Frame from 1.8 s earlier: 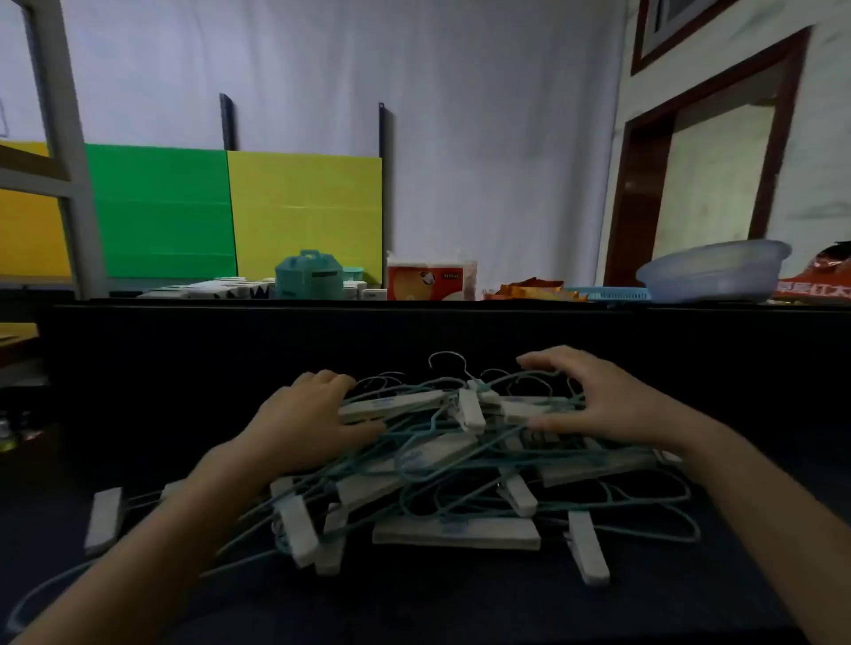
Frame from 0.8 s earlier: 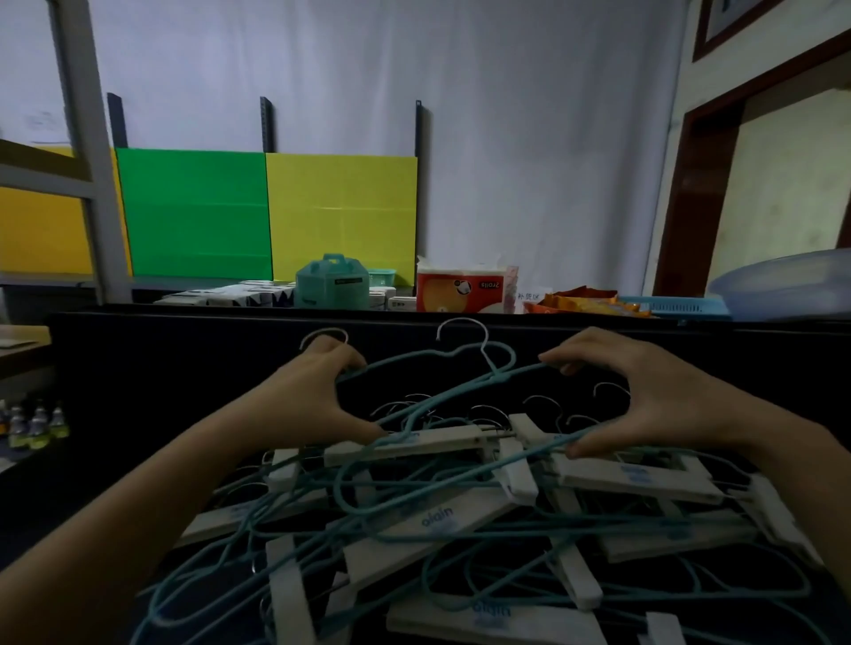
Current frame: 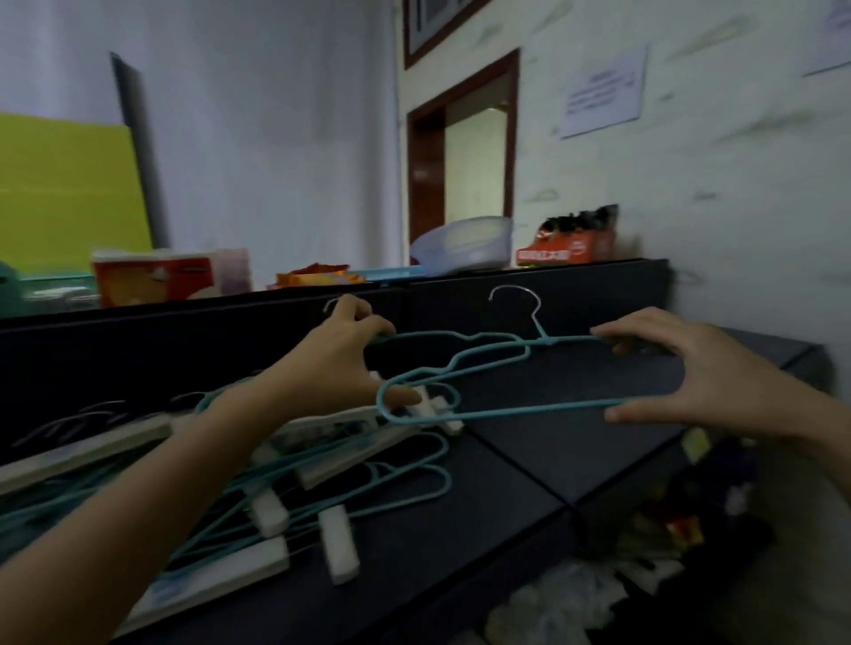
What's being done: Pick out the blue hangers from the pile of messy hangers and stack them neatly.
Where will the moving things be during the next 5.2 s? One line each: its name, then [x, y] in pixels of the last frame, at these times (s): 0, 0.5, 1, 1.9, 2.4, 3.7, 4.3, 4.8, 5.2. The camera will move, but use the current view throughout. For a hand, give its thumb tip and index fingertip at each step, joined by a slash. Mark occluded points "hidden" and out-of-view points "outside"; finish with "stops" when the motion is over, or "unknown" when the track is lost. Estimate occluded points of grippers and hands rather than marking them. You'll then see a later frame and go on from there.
blue hanger: [539, 376] [756, 387] [698, 368] [567, 399] [574, 401] stops
blue hanger: [372, 375] [609, 404] [592, 392] [584, 400] stops
white clip hanger: [332, 423] [332, 423] [332, 423] [332, 423] [332, 423] [319, 415] [322, 364] [308, 361] [321, 341]
white clip hanger: [86, 452] [86, 452] [86, 452] [86, 452] [86, 452] [86, 452] [61, 463] [58, 456] [53, 400]
left hand: [427, 396]/[402, 322] [674, 420]/[627, 370] [645, 399]/[609, 372] [514, 377]/[507, 375] [513, 411]/[498, 413] [165, 458]/[161, 455] [69, 447]/[23, 447] [68, 464]/[32, 456] [60, 411]/[22, 393]
right hand: [612, 421]/[576, 329] outside/[812, 358] [784, 378]/[732, 337] [656, 383]/[595, 362] [603, 381]/[565, 356] [335, 422]/[327, 404] [336, 370]/[329, 363] [319, 368]/[319, 363] [331, 351]/[330, 343]

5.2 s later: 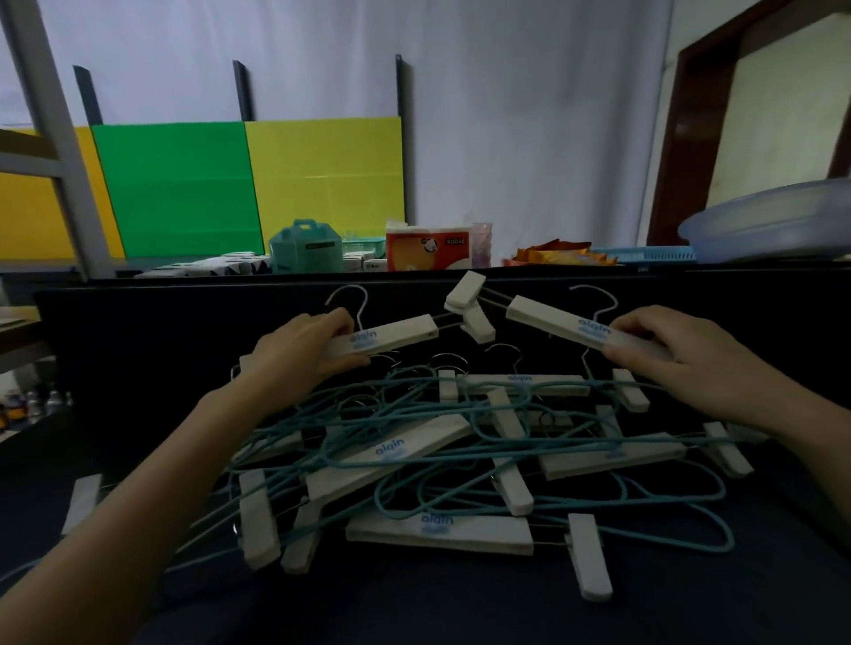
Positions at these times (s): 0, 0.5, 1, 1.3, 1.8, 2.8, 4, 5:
white clip hanger: [588, 330] [782, 334] outside outside outside outside outside hidden
white clip hanger: [366, 340] [522, 350] outside outside outside outside outside outside
left hand: [372, 351]/[351, 332] [533, 365]/[510, 338] outside outside outside outside outside outside
right hand: [601, 344]/[597, 333] [809, 356]/[794, 343] outside outside outside outside outside outside

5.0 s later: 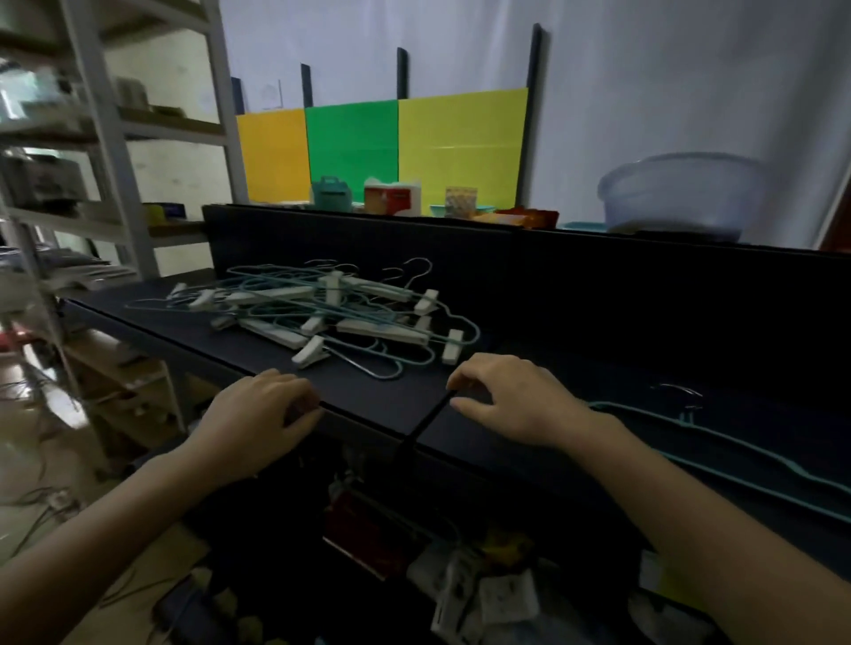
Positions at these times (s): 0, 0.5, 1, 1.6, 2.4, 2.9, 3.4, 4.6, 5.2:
blue hanger: [406, 317] [406, 317] [406, 317] [404, 314] [415, 297] [521, 356] outside [673, 449] [659, 436]
blue hanger: hidden hidden [265, 275] [270, 279] [293, 246] [404, 270] [569, 387] [657, 442] [657, 442]
left hand: [331, 399]/[325, 395] [296, 321]/[298, 320] [283, 284]/[277, 267] [274, 279]/[297, 265] [264, 250]/[292, 228] [373, 275]/[395, 245] [561, 396]/[555, 351] [543, 362]/[542, 354] [479, 362]/[477, 354]
right hand: [445, 393]/[441, 381] [392, 323]/[404, 294] [375, 327]/[398, 282] [352, 310]/[400, 284] [353, 295]/[398, 265] [436, 349]/[493, 311] [777, 603]/outside [705, 454]/[704, 394] [640, 428]/[632, 375]

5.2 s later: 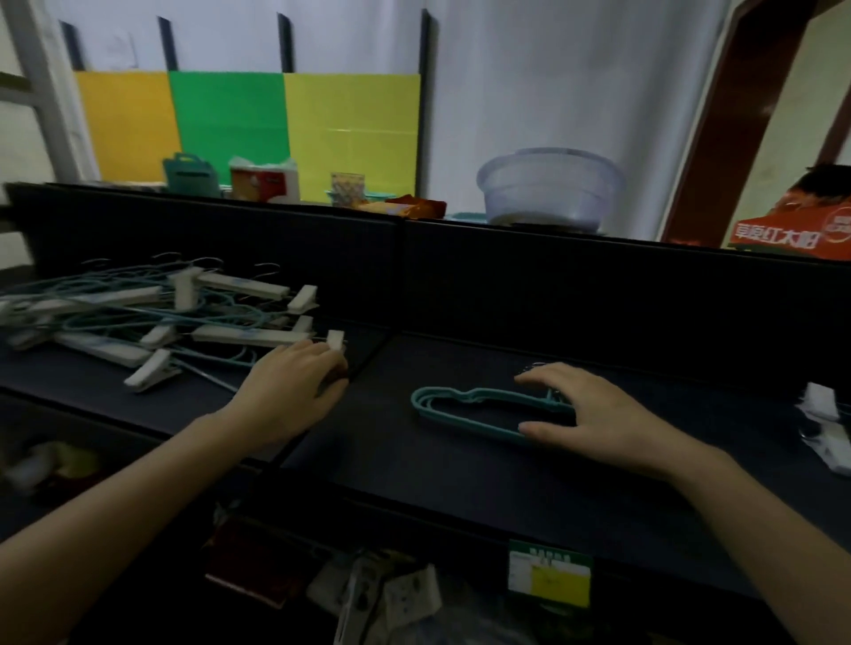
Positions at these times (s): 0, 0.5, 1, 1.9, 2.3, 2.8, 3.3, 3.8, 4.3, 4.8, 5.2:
blue hanger: hidden hidden [92, 302] [166, 301] [180, 288] [213, 279] [229, 263] [243, 272] [273, 279] [438, 358] [646, 478]
blue hanger: hidden hidden hidden hidden hidden [13, 277] [28, 279] [38, 273] [34, 244] [159, 303] [309, 416]
left hand: [356, 369]/[354, 359] [129, 356]/[138, 352] outside/[6, 326] [71, 259]/[79, 258] [79, 265]/[92, 263] [20, 294]/[75, 278] [49, 275]/[87, 258] [45, 282]/[77, 260] [32, 260]/[99, 225] [177, 334]/[249, 272] [342, 450]/[387, 367]
right hand: [513, 424]/[506, 369] [279, 379]/[278, 351] [141, 346]/[154, 331] [144, 314]/[213, 282] [151, 289]/[202, 258] [165, 277]/[207, 247] [125, 261]/[214, 236] [104, 267]/[208, 240] [88, 278]/[197, 246] [134, 385]/[351, 323] [497, 598]/[611, 489]

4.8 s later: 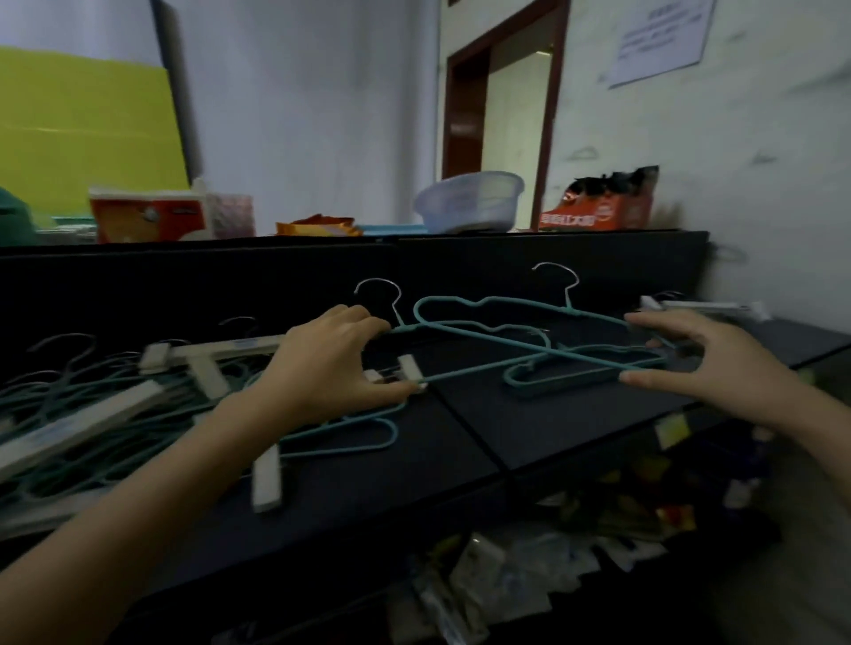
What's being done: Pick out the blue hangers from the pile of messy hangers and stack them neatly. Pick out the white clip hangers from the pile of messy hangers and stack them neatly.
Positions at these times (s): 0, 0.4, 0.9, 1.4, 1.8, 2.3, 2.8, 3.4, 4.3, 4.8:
blue hanger: [558, 335] [693, 362] [686, 327] [637, 324] [589, 341] [560, 365] stops
blue hanger: [399, 362] [572, 398] [604, 353] [611, 347] [626, 349] [626, 349] hidden hidden hidden hidden
white clip hanger: [66, 432] [66, 432] [66, 432] [66, 432] [66, 432] [66, 432] [66, 432] [66, 432] [54, 438] [34, 406]
white clip hanger: [233, 348] [233, 348] [233, 348] [233, 348] [233, 348] [233, 348] [233, 348] [233, 348] [247, 346] [249, 308]
left hand: [434, 385]/[402, 311] [595, 411]/[548, 352] [612, 363]/[574, 323] [614, 361]/[570, 334] [532, 345]/[516, 343] [506, 352]/[494, 351] [491, 399]/[468, 399] [189, 576]/[179, 572] [32, 458]/outside outside/[2, 417]
right hand: [645, 385]/[612, 312] [782, 401]/[748, 347] [772, 347]/[727, 308] [706, 330]/[678, 298] [677, 337]/[624, 311] [660, 352]/[591, 330] [587, 358]/[561, 344] [394, 428]/[367, 410] [258, 340]/[257, 316] [271, 309]/[271, 291]

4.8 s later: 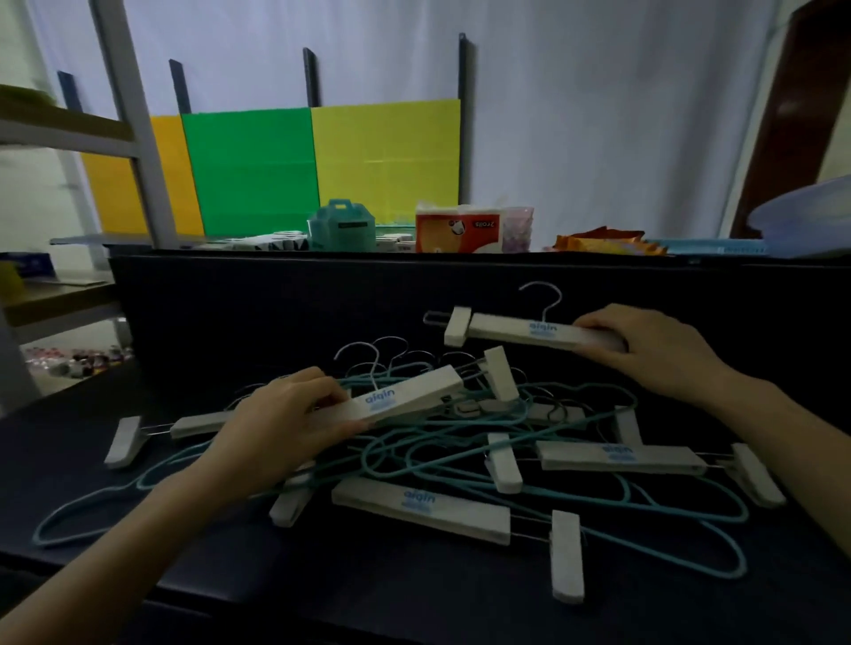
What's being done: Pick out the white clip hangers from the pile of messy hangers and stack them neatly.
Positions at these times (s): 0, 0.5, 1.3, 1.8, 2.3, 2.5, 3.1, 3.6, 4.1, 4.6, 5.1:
white clip hanger: [382, 402] [458, 398] outside outside outside outside outside outside outside hidden hidden
white clip hanger: [543, 332] [655, 321] outside hidden hidden hidden outside outside outside hidden hidden
left hand: [368, 423]/[358, 401] [441, 414]/[432, 387] outside outside outside outside outside outside outside outside outside
right hand: [573, 340]/[570, 317] [691, 349]/[689, 322] unknown

